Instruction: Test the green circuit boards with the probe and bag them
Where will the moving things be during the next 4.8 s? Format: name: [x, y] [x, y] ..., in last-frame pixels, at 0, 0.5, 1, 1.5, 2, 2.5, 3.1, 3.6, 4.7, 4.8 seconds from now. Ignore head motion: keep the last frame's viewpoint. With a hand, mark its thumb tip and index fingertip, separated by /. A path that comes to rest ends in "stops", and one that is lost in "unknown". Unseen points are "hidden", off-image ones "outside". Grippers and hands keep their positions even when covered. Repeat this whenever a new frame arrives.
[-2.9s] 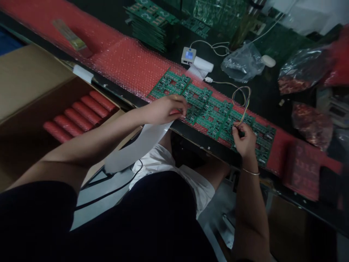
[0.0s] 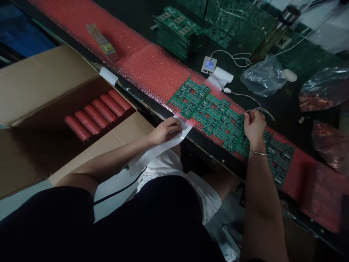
test probe with white cable: [250, 111] [250, 111] [249, 109] [249, 110] [248, 110] [248, 110] [243, 132] stops
long white label sheet: [161, 147] [159, 149] [166, 150] [166, 150] [166, 150] [166, 150] [166, 150] [158, 154] [152, 161] [157, 159]
left hand: [181, 132]/[182, 132] [192, 125]/[192, 128] [239, 119]/[237, 123] [237, 119]/[240, 120] [232, 125]/[236, 125] [233, 125]/[236, 126] [238, 108]/[249, 102] [182, 127]/[185, 127] [190, 133]/[189, 135] [204, 138]/[203, 142]
right hand: [245, 114]/[246, 116] [244, 114]/[244, 116] [245, 114]/[242, 113] [245, 113]/[242, 113] [245, 111]/[243, 114] [244, 111]/[243, 114] [238, 133]/[235, 136] [234, 134]/[233, 136] [234, 133]/[234, 136] [238, 134]/[236, 135]

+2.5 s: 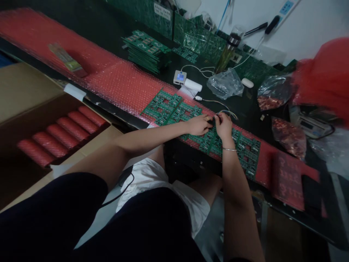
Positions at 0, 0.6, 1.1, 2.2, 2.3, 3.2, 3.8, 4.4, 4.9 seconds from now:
test probe with white cable: [218, 114] [215, 134] [212, 134] [212, 134] [213, 134] [219, 134] [206, 126] stops
long white label sheet: [136, 159] [136, 159] [130, 167] [124, 176] [130, 173] [130, 173] [130, 173] [127, 173] [135, 170]
left hand: [207, 129]/[211, 130] [208, 113]/[216, 107] [157, 137]/[161, 137] [164, 141]/[164, 143] [178, 144]/[178, 148] [203, 146]/[205, 143] [188, 144]/[192, 139] [159, 143]/[162, 140] [161, 143]/[163, 145]
right hand: [215, 115]/[215, 118] [210, 136]/[209, 139] [207, 137]/[208, 139] [207, 136]/[208, 139] [210, 136]/[210, 138] [216, 135]/[215, 137] [203, 128]/[201, 128] stops

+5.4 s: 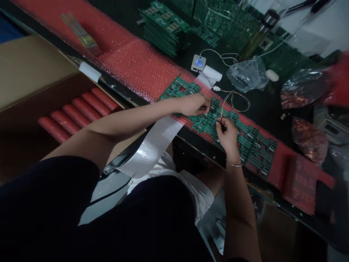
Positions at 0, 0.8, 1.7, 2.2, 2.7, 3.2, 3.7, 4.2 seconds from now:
test probe with white cable: [220, 119] [233, 120] [234, 106] [220, 96] stops
long white label sheet: [153, 147] [153, 147] [153, 147] [143, 150] [173, 131] [175, 132] [170, 132] [168, 132]
left hand: [205, 112]/[206, 116] [214, 113]/[216, 118] [216, 125]/[217, 121] [171, 129]/[174, 126] [165, 137]/[171, 124] [166, 141]/[171, 127] [159, 123]/[163, 123] [158, 117]/[159, 120]
right hand: [218, 123]/[216, 123] [228, 123]/[226, 122] [231, 105]/[232, 106] [215, 95]/[215, 99] stops

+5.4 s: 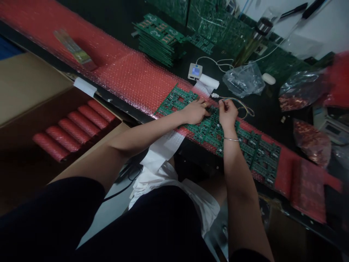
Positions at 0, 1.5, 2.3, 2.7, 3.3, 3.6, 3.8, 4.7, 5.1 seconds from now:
test probe with white cable: [223, 101] [208, 122] [207, 122] [212, 122] [212, 121] [205, 116] [201, 114] stops
long white label sheet: [162, 151] [152, 163] [142, 165] [151, 164] [151, 164] [151, 164] [145, 172] [151, 162] [131, 182]
left hand: [204, 116]/[209, 116] [163, 138]/[166, 135] [180, 136]/[181, 140] [198, 133]/[198, 137] [198, 141]/[200, 139] [197, 142]/[203, 138] [182, 138]/[189, 129] [164, 138]/[167, 137] [164, 131]/[165, 133]
right hand: [222, 99]/[219, 103] [204, 125]/[205, 126] [203, 125]/[205, 127] [209, 123]/[208, 126] [209, 123]/[209, 126] [202, 118]/[201, 119] [199, 117]/[197, 116] [196, 115]/[197, 115] [196, 115]/[199, 117]

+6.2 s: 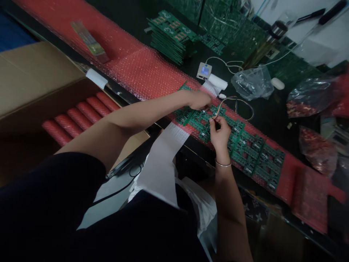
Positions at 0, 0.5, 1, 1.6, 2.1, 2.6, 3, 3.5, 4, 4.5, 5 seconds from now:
test probe with white cable: [215, 116] [218, 116] [218, 91] [204, 87] stops
long white label sheet: [162, 160] [162, 160] [162, 160] [162, 160] [153, 162] [152, 162] [159, 157] [158, 162] [157, 161] [159, 158] [159, 158]
left hand: [203, 108]/[203, 112] [204, 115]/[207, 113] [197, 132]/[202, 115] [180, 136]/[185, 123] [176, 132]/[177, 124] [174, 135]/[178, 122] [173, 136]/[175, 126] [171, 137]/[173, 135] [172, 136]/[173, 136] [179, 107]/[178, 110] [192, 98]/[191, 102]
right hand: [211, 119]/[212, 120] [214, 117]/[215, 118] [215, 87]/[216, 91] [200, 87]/[202, 92] [198, 89]/[200, 93] [197, 88]/[200, 93] [196, 89]/[199, 93] [198, 89]/[199, 92] [198, 89]/[200, 92] [198, 89]/[200, 93] [200, 89]/[201, 92]

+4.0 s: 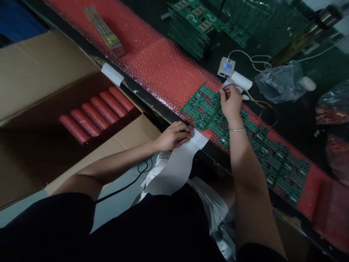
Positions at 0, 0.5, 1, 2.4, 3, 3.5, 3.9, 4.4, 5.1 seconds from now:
test probe with white cable: [224, 88] [225, 88] [226, 87] [210, 109] [209, 108] [209, 108] [210, 108] [209, 109] [204, 98]
left hand: [191, 139]/[191, 139] [203, 111]/[201, 113] [212, 98]/[210, 102] [189, 140]/[188, 135] [192, 141]/[195, 141] [193, 132]/[193, 136] [198, 121]/[198, 124] [200, 123]/[201, 122] [199, 133]/[201, 128]
right hand: [220, 89]/[221, 92] [220, 88]/[221, 93] [223, 89]/[222, 92] [205, 111]/[206, 114] [204, 110]/[207, 114] [205, 110]/[207, 114] [205, 110]/[206, 114] [203, 110]/[206, 115] [200, 101]/[198, 102]

